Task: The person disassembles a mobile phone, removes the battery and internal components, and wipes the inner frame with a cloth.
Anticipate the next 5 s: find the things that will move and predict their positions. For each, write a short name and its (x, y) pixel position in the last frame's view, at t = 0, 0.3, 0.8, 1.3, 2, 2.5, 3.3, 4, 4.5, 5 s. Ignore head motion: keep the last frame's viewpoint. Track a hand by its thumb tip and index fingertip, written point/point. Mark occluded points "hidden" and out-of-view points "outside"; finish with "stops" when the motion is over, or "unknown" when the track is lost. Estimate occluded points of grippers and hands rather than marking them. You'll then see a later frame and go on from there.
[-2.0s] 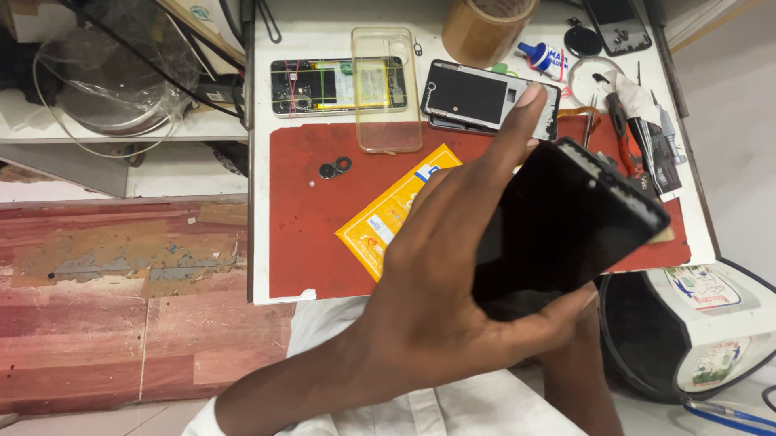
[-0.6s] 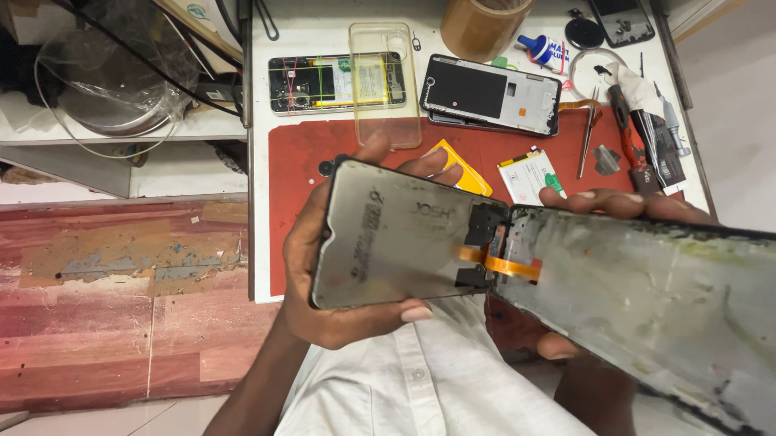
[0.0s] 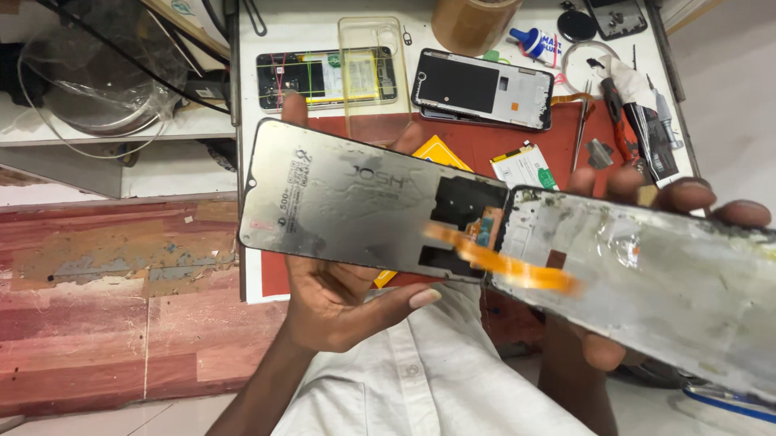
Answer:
phone display panel with orange flex cable: (373, 202) (363, 194) (355, 194) (363, 199) (398, 195) (312, 192) (305, 193) (274, 181) (245, 185) (260, 183)
grey phone inner frame with black rim: (643, 288) (626, 264) (614, 261) (611, 252) (624, 223) (572, 201) (544, 196) (552, 198) (553, 209) (546, 206)
left hand: (434, 281)/(287, 111) (438, 271)/(356, 147) (424, 256)/(293, 111) (439, 267)/(326, 124) (446, 249)/(374, 152) (392, 222)/(324, 140) (382, 220)/(264, 144) (339, 208)/(186, 154) (318, 203)/(164, 152) (345, 208)/(223, 135)
right hand: (595, 354)/(728, 227) (609, 340)/(704, 193) (589, 326)/(680, 200) (604, 325)/(693, 205) (624, 278)/(664, 172) (544, 240)/(572, 206) (492, 238)/(561, 200) (500, 237)/(625, 175) (511, 255)/(578, 216) (507, 262)/(582, 203)

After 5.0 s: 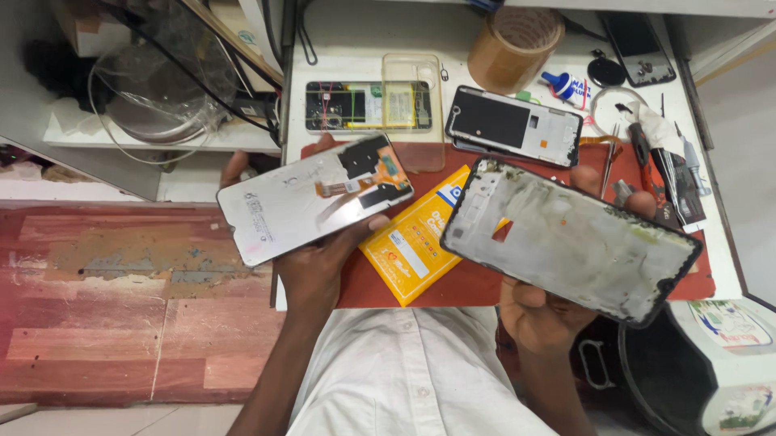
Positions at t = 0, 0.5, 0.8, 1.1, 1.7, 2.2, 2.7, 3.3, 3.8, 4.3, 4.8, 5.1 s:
phone display panel with orange flex cable: (315, 199) (363, 175) (402, 86) outside outside outside outside outside (462, 130) (462, 169) (471, 195) (460, 185)
grey phone inner frame with black rim: (570, 240) (587, 222) (549, 217) (506, 236) (523, 250) (486, 271) (481, 268) (478, 264) (518, 247) (506, 267) (505, 254) (505, 240)
left hand: (385, 226)/(291, 156) (366, 221)/(368, 142) (352, 79)/(423, 66) outside outside outside outside outside (402, 126)/(424, 109) (444, 214)/(397, 132) (449, 268)/(419, 160) (447, 267)/(411, 159)
right hand: (530, 289)/(604, 239) (621, 265)/(595, 201) (606, 246)/(567, 217) (575, 250)/(534, 223) (586, 288)/(541, 249) (548, 298)/(515, 272) (543, 289)/(507, 259) (537, 288)/(505, 269) (571, 250)/(538, 242) (545, 246)/(521, 245) (577, 242)/(578, 217) (535, 298)/(518, 233)

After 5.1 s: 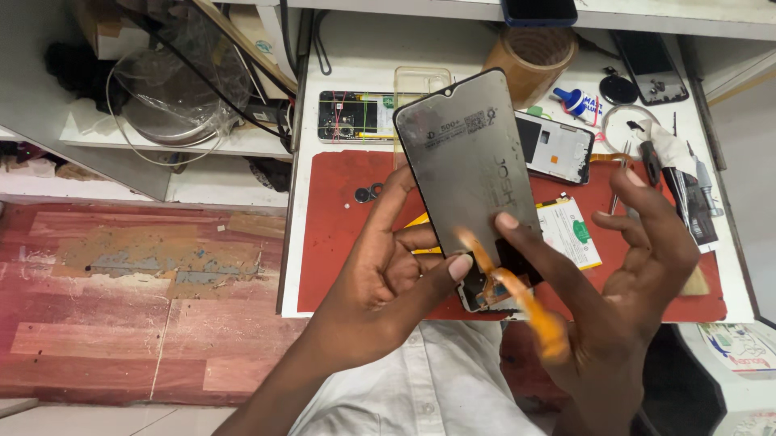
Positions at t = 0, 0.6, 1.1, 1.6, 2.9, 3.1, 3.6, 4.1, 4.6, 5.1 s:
phone display panel with orange flex cable: (470, 184) (459, 194) (438, 186) (433, 180) (383, 162) (387, 165) (367, 166) (371, 169) (406, 183) (446, 192)
left hand: (455, 268)/(420, 156) (434, 265)/(401, 162) (415, 261)/(377, 154) (412, 254)/(372, 152) (374, 228)/(338, 143) (376, 225)/(342, 147) (377, 220)/(332, 154) (379, 218)/(333, 154) (391, 234)/(362, 162) (415, 254)/(397, 161)
right hand: (547, 301)/(529, 235) (737, 258)/(597, 224) outside/(637, 271) (714, 422)/(601, 359) (577, 393)/(583, 380) (736, 325)/(732, 253) (705, 352)/(750, 290) (706, 348)/(733, 314) (688, 352)/(718, 306) (680, 354)/(702, 320)

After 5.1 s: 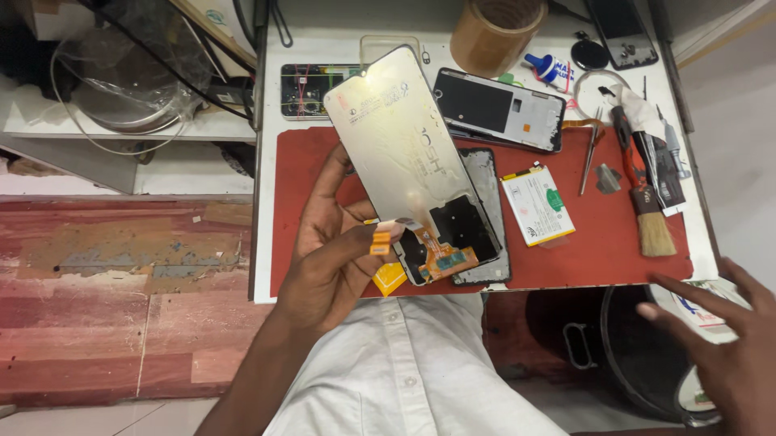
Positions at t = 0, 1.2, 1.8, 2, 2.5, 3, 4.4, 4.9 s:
phone display panel with orange flex cable: (411, 165) (410, 162) (413, 166) (414, 172) (415, 164) (297, 147) outside outside
grey phone inner frame with black rim: (487, 212) (487, 212) (487, 212) (487, 212) (487, 212) (487, 212) (496, 185) (511, 171)
left hand: (381, 231)/(359, 135) (378, 234)/(347, 134) (376, 224)/(348, 139) (372, 223)/(350, 142) (376, 237)/(349, 138) (295, 201)/(253, 130) outside outside
right hand: (649, 317)/(669, 284) (611, 305)/(627, 265) (608, 301)/(626, 260) (601, 303)/(621, 257) (601, 289)/(618, 258) (438, 295)/(502, 196) (479, 268)/(525, 176) (485, 265)/(543, 171)

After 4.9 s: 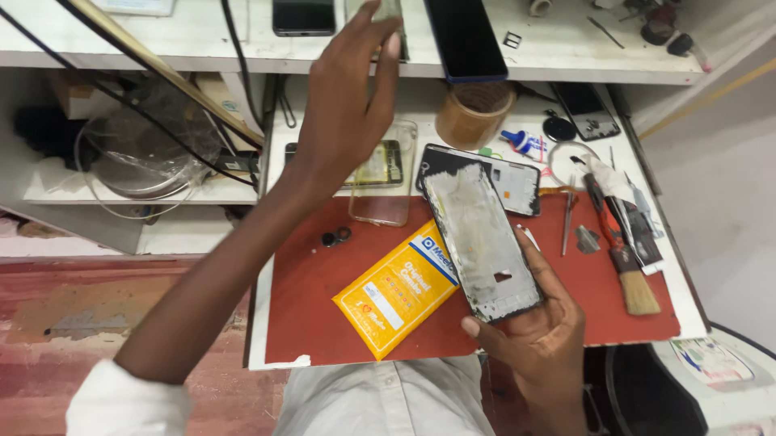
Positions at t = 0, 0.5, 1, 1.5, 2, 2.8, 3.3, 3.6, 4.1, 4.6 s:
grey phone inner frame with black rim: (481, 242) (413, 247) (373, 273) (380, 277) (404, 274) (399, 273) (398, 286) (391, 289) (385, 298) (375, 297)
white cloth: (612, 184) (612, 184) (612, 184) (656, 149) (587, 229) (678, 184) (639, 175) (679, 175) (633, 190) (470, 272)
left hand: (398, 54)/(390, 16) (325, 226)/(382, 194) (323, 260)/(354, 225) (344, 265)/(359, 222) (368, 262)/(380, 217) (341, 253)/(392, 223) (342, 255)/(392, 229) (339, 253)/(393, 225) (337, 247)/(393, 222) (320, 243)/(383, 218)
right hand: (466, 325)/(514, 237) (419, 371)/(456, 241) (617, 177)/(625, 164) (687, 147)/(684, 143) (599, 224)/(605, 212) (705, 182)/(703, 166) (647, 180)/(673, 160) (661, 185)/(688, 183) (639, 191)/(653, 190) (506, 254)/(482, 259)

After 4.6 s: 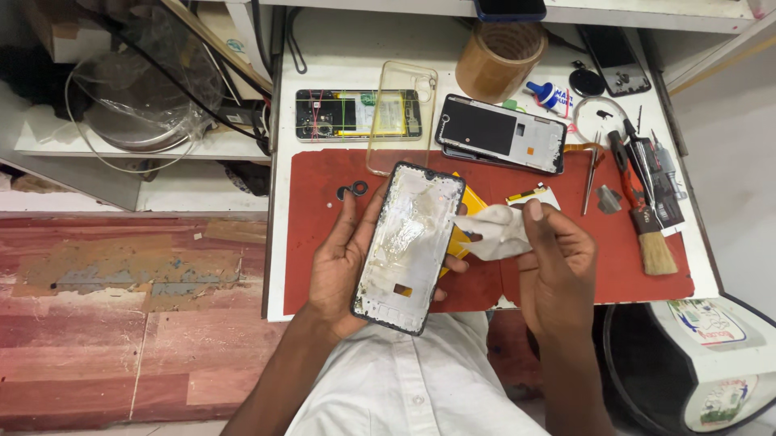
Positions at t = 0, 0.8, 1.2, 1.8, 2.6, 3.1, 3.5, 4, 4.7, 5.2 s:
white cloth: (493, 231) (441, 202) (410, 228) (413, 234) (385, 269) (419, 206) (380, 217) (396, 198) (397, 202) (389, 203)
left hand: (343, 195)/(409, 171) (349, 196)/(401, 173) (352, 195)/(406, 172) (355, 200)/(409, 180) (376, 204)/(427, 208) (370, 201)/(431, 208) (370, 210)/(414, 213) (366, 205)/(427, 216) (364, 204)/(426, 211) (374, 209)/(415, 210)
right hand: (540, 210)/(512, 216) (434, 235)/(437, 220) (432, 274)/(400, 248) (441, 244)/(420, 220) (413, 275)/(400, 260) (441, 216)/(423, 189) (414, 254)/(394, 222) (441, 216)/(412, 186) (422, 214)/(411, 185) (414, 248)/(390, 217)

